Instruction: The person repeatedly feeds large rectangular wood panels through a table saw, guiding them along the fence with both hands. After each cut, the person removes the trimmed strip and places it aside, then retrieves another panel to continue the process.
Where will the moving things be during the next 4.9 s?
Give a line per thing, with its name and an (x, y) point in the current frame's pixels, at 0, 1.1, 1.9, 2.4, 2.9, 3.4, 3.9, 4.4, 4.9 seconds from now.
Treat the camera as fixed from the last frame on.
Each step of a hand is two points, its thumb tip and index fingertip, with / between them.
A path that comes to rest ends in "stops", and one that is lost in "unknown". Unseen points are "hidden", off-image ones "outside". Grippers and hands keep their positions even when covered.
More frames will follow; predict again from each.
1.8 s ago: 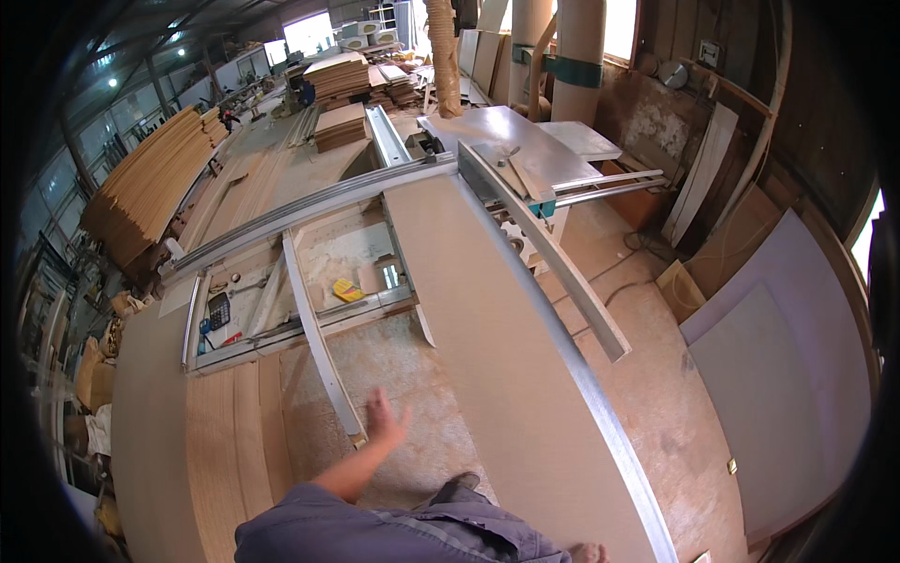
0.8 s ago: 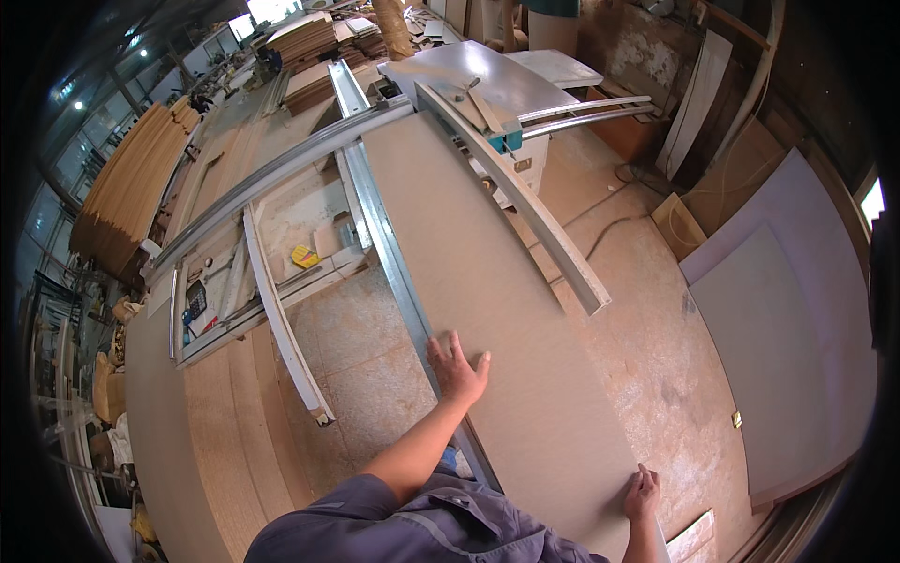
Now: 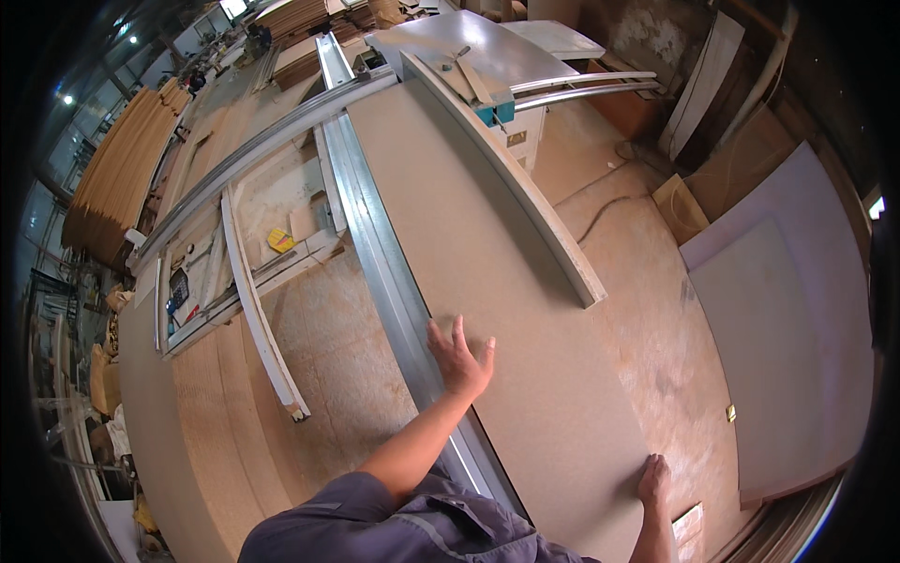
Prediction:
large brown MDF panel: (503, 310) (508, 314) (518, 315) (554, 370) (567, 411) (559, 402) (572, 431) (596, 493) (621, 534)
metal sliding saw carriage with crosscut frame: (281, 211) (281, 211) (271, 214) (259, 237) (267, 266) (259, 264) (260, 319) (294, 466) outside
left hand: (492, 342)/(457, 315) (480, 338)/(451, 311) (487, 331)/(456, 304) (515, 399)/(486, 373) (526, 435)/(505, 412) (524, 432)/(504, 409) (515, 419)/(496, 395) (568, 524)/(547, 514) (569, 540)/(560, 528)
right hand: (654, 454)/(649, 464) (657, 458)/(651, 463) (542, 547)/(552, 526) (536, 528)/(549, 508) outside outside outside outside outside

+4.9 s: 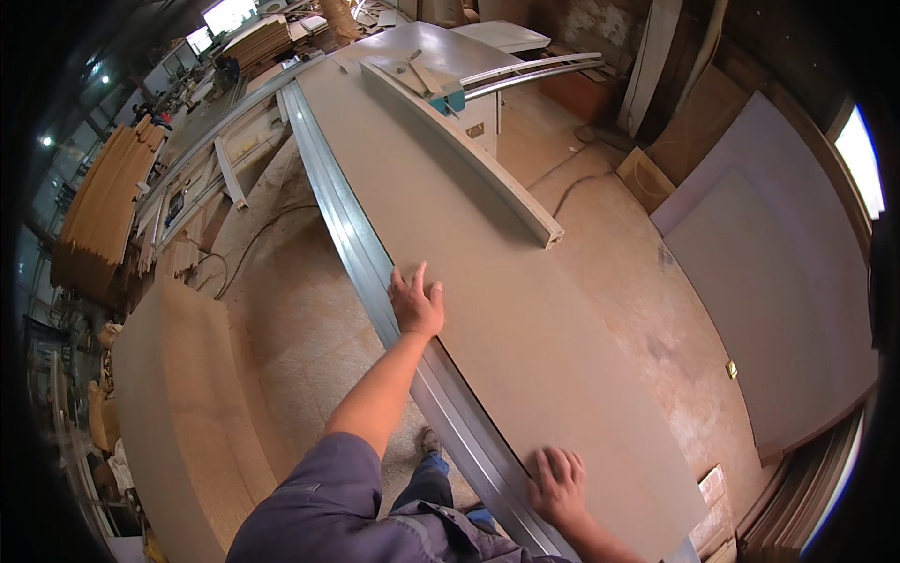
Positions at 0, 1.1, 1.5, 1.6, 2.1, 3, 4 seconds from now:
large brown MDF panel: (471, 246) (521, 334) (521, 345) (517, 345) (507, 342) (535, 362) (526, 344)
long narrow MDF strip: hidden hidden hidden hidden hidden (528, 335) (572, 357)
metal sliding saw carriage with crosscut frame: (243, 141) (228, 184) (238, 203) (246, 207) (273, 234) (310, 288) (307, 312)
left hand: (438, 286)/(420, 262) (527, 421)/(507, 397) (517, 409)/(498, 385) (514, 407)/(495, 383) (492, 388)/(472, 369) (534, 440)/(510, 427) (543, 438)/(526, 426)
right hand: (531, 483)/(539, 454) (600, 512)/(612, 507) (623, 531)/(617, 541) (620, 528)/(614, 539) (598, 507)/(594, 518) (592, 485)/(588, 494) (595, 477)/(591, 485)

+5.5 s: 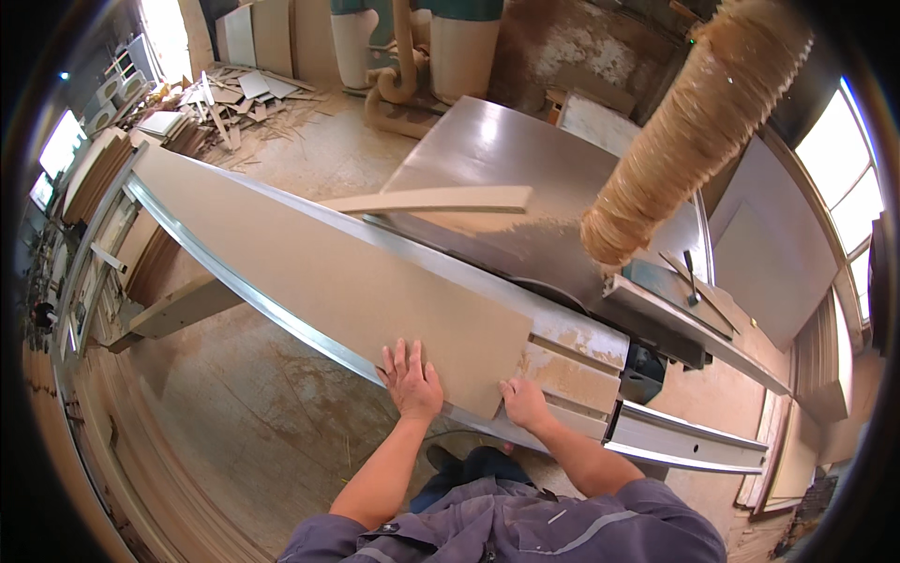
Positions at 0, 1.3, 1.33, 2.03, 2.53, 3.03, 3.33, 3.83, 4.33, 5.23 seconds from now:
large brown MDF panel: (337, 274) (234, 226) stops
long narrow MDF strip: (394, 201) (329, 206) (326, 203) (328, 193) (286, 163) (272, 164) (235, 135) (93, 347) hidden (114, 469)
left hand: (430, 371)/(415, 346) (394, 235)/(383, 219) (395, 225)/(383, 207) (408, 220)/(406, 192) (318, 170)/(333, 178) (322, 165)/(319, 171) (225, 124)/(227, 121) (81, 366)/(64, 357) outside outside
right hand: (499, 385)/(507, 397) (501, 246)/(497, 240) (499, 243)/(495, 237) (487, 226)/(464, 195) (537, 171)/(567, 197) (575, 436)/(579, 375) (473, 427)/(486, 376) (189, 425)/(162, 373) unknown

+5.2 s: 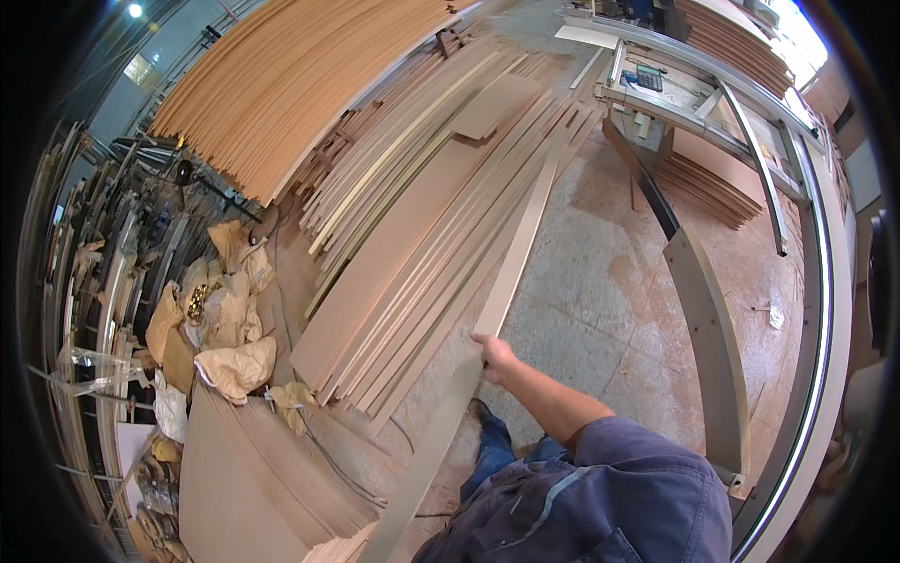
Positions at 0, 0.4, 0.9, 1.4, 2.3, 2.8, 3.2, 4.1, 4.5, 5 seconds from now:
large brown MDF panel: (840, 303) (840, 303) (840, 303) (840, 303) (840, 303) (811, 357) (806, 347) (773, 421) (838, 288) (838, 366)
long narrow MDF strip: (489, 324) (459, 254) (459, 254) (459, 254) hidden hidden hidden hidden hidden hidden
metal sliding saw carriage with crosscut frame: (731, 124) (731, 124) (731, 124) (731, 124) (819, 164) (843, 186) (843, 186) (843, 186) (786, 105) (804, 117)
left hand: outside (386, 396)/(366, 380) (359, 340)/(349, 323) (522, 332)/(521, 320) (814, 363)/(821, 350) (825, 393)/(831, 382) (822, 394)/(826, 381) (814, 334)/(822, 328) (725, 158)/(713, 126) (739, 175)/(724, 172)
right hand: (472, 335)/(468, 342) (443, 329)/(459, 314) (560, 372)/(576, 364) (615, 387)/(622, 386) (751, 457)/(762, 467) (760, 482)/(779, 489) (749, 486)/(769, 493) (770, 456)/(785, 465) (783, 445)/(801, 459) (819, 340)/(828, 365)

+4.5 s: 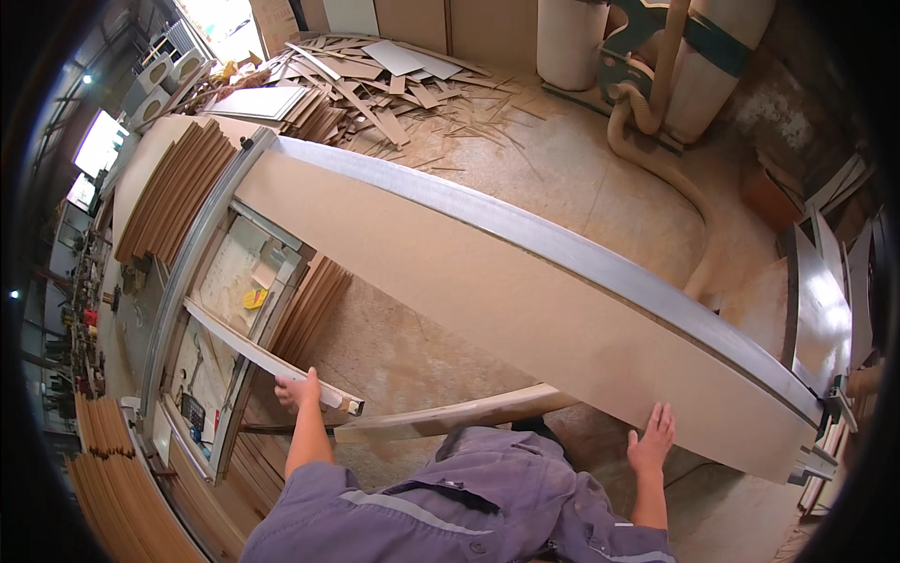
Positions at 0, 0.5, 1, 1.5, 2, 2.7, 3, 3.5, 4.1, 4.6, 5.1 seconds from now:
large brown MDF panel: (513, 303) (620, 351) (673, 381) (677, 327) (716, 341) (771, 374) (790, 397) (808, 418) (825, 445) (814, 460) hidden
metal sliding saw carriage with crosscut frame: (232, 310) (241, 250) (267, 249) (336, 315) (400, 358) (522, 490) (604, 536) (676, 549) (736, 545) (740, 544) (746, 536)
left hand: (311, 372)/(274, 377) (325, 337)/(321, 348) (366, 337)/(357, 346) (419, 370)/(403, 373) (463, 427)/(441, 429) (571, 526)/(548, 529) (642, 551)/(610, 562) (698, 558)/outside (750, 554)/outside (750, 562)/outside (759, 553)/outside
right hand: (631, 434)/(660, 405) (565, 417)/(597, 388) (579, 463)/(611, 442) outside/(594, 555) outside outside outside unknown

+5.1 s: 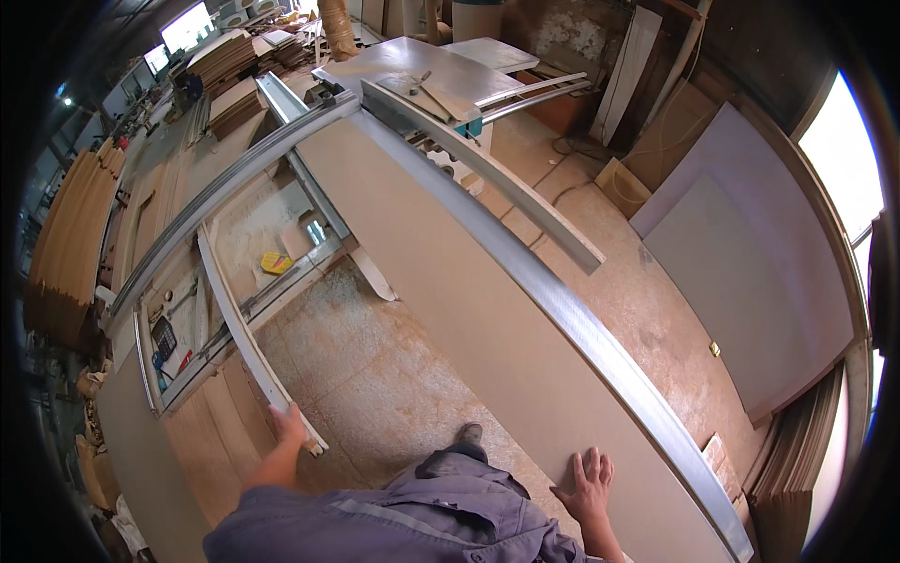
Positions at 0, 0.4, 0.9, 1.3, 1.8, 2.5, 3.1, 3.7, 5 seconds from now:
large brown MDF panel: (492, 331) (498, 337) (496, 317) (488, 305) (494, 285) (508, 271) (506, 271) (511, 271) (537, 298)
metal sliding saw carriage with crosscut frame: (256, 246) (265, 256) (262, 246) (262, 246) (262, 246) (262, 246) (262, 246) (295, 224) (298, 258)
left hand: (292, 403)/(268, 405) (298, 417)/(275, 420) (401, 379)/(367, 361) (463, 323)/(417, 320) (476, 302)/(431, 299) (494, 279)/(465, 260) (487, 275)/(467, 256) (483, 274)/(467, 258) (480, 278)/(451, 267)
right hand: (553, 493)/(576, 459) (563, 507)/(583, 477) (616, 451)/(637, 426) (638, 423)/(646, 410) (642, 392)/(640, 403) (648, 371)/(647, 383) (647, 366)/(645, 377) (598, 438)/(603, 412) (589, 443)/(585, 426)

